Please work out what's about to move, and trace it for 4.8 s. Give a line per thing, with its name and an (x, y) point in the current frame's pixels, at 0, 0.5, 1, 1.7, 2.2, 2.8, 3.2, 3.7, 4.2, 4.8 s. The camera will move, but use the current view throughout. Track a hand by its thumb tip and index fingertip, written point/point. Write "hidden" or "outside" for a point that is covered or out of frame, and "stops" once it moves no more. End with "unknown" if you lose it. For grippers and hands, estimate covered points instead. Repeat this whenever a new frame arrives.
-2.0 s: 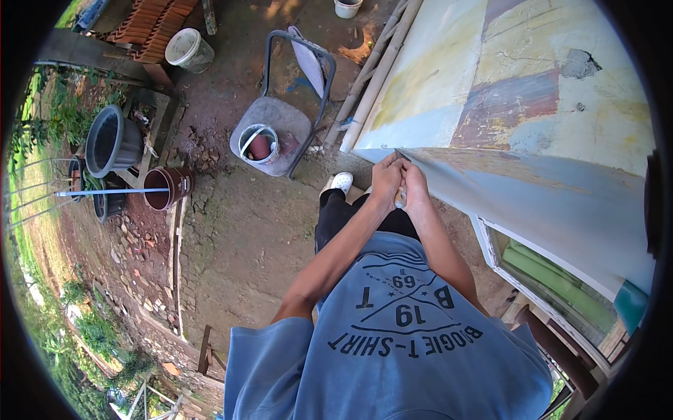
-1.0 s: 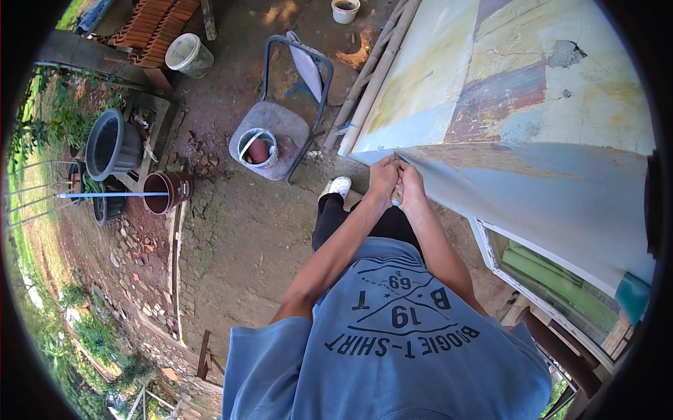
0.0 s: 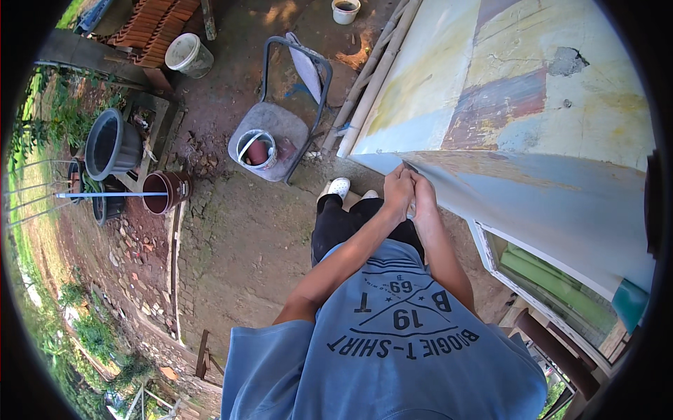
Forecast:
left hand: (409, 172)/(419, 173) (405, 176)/(415, 173) (412, 173)/(422, 173) (404, 170)/(412, 168) (402, 170)/(411, 174) (409, 173)/(418, 173) (400, 170)/(409, 172) (401, 171)/(409, 176) (409, 172)/(417, 179) (400, 170)/(406, 178)

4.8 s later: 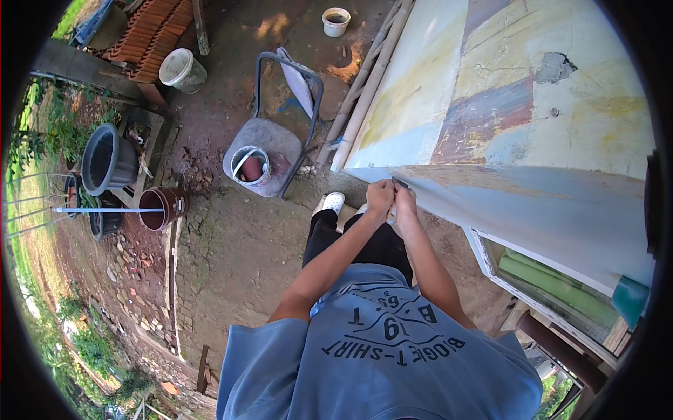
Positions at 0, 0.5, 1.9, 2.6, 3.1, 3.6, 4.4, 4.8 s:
wooden-handled paint scraper: (394, 201) (404, 226) (427, 211) (425, 202) (424, 201) (421, 200) (420, 202) (423, 209)
left hand: (392, 182)/(398, 189) (378, 140)/(407, 142) (436, 208)/(416, 178) (434, 204)/(410, 176) (431, 203)/(408, 177) (426, 203)/(407, 174) (431, 207)/(408, 178) (422, 197)/(412, 176)
right hand: (396, 182)/(395, 185) (406, 210)/(405, 215) (428, 202)/(420, 184) (426, 199)/(418, 179) (423, 196)/(414, 177) unknown

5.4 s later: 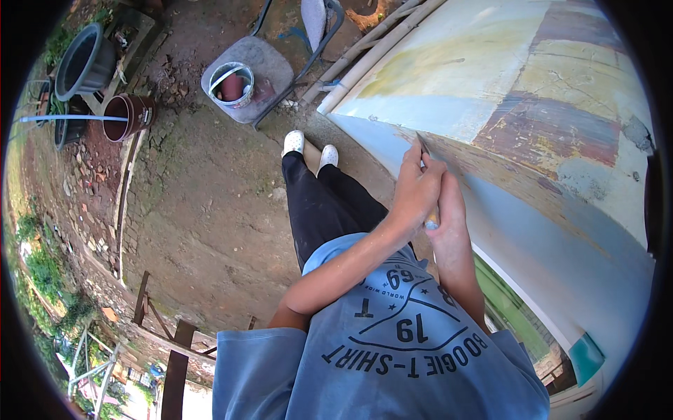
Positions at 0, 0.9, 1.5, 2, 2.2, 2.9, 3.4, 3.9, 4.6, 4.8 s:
wooden-handled paint scraper: (427, 178) (424, 185) (419, 181) (421, 182) (416, 183) (409, 175) (414, 179) (408, 174) (403, 174) (396, 167)
left hand: (442, 169)/(438, 145) (434, 168)/(427, 150) (425, 165)/(422, 150) (419, 161)/(419, 146) (413, 159)/(415, 146) (411, 157)/(407, 142) (416, 158)/(417, 143) (407, 153)/(410, 142) (401, 151)/(401, 140) (399, 150)/(399, 141)
right hand: (439, 163)/(423, 159) (429, 167)/(417, 164) (426, 164)/(413, 158) (424, 161)/(414, 159) (419, 159)/(409, 156) (415, 156)/(405, 156) (420, 160)/(410, 156) (414, 153)/(401, 150) (404, 149)/(393, 146) (400, 148)/(389, 145)

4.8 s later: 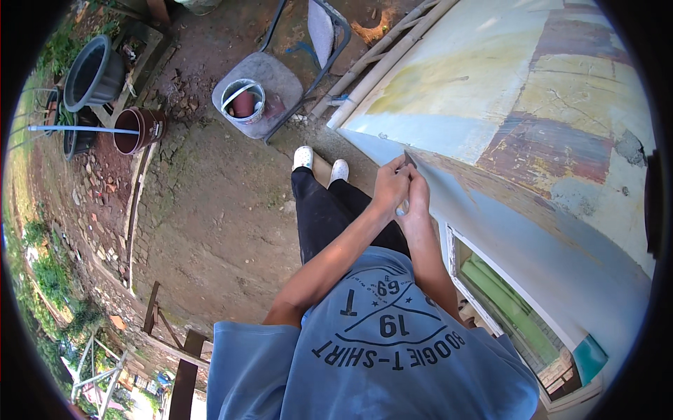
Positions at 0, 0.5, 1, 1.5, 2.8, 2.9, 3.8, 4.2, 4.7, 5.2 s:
wooden-handled paint scraper: (407, 182) (404, 182) (404, 180) (399, 177) (402, 181) (407, 183) (445, 220) (445, 215) (439, 210) (439, 206)
left hand: (409, 166)/(409, 157) (407, 166)/(406, 156) (408, 165)/(404, 154) (404, 161)/(405, 152) (407, 163)/(413, 156) (407, 166)/(414, 162) (460, 202)/(460, 213) (459, 200)/(462, 209) (449, 196)/(455, 204) (436, 194)/(444, 199)
right hand: (410, 164)/(400, 161) (412, 165)/(403, 164) (412, 164)/(402, 161) (409, 161)/(397, 157) (413, 161)/(402, 161) (414, 164)/(404, 166) (454, 201)/(454, 197) (454, 199)/(452, 194) (450, 197)/(446, 189) (445, 191)/(444, 188)

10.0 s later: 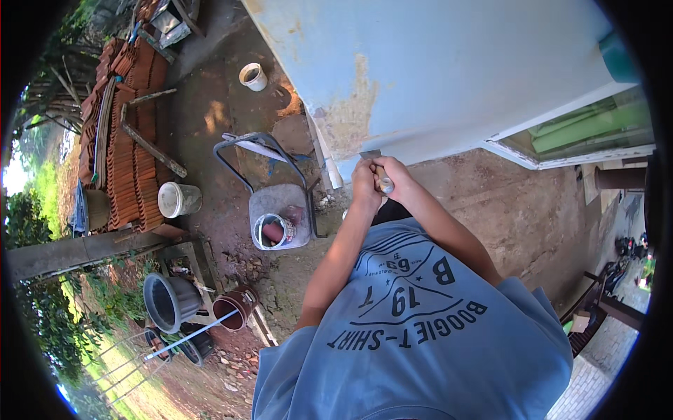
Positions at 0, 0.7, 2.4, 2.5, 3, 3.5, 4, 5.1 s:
wooden-handled paint scraper: (379, 171) (372, 176) (410, 162) stops
left hand: (371, 160)/(372, 166) (367, 163)/(369, 167) (407, 152)/(409, 146) (407, 151)/(410, 145) (405, 152)/(408, 144) (407, 151)/(409, 142) (403, 149)/(405, 146) (402, 150)/(404, 146)
right hand: (375, 159)/(374, 164) (370, 162)/(370, 162) (407, 146)/(400, 144) (407, 147)/(400, 145) (406, 147)/(401, 145) (403, 148)/(401, 148) stops

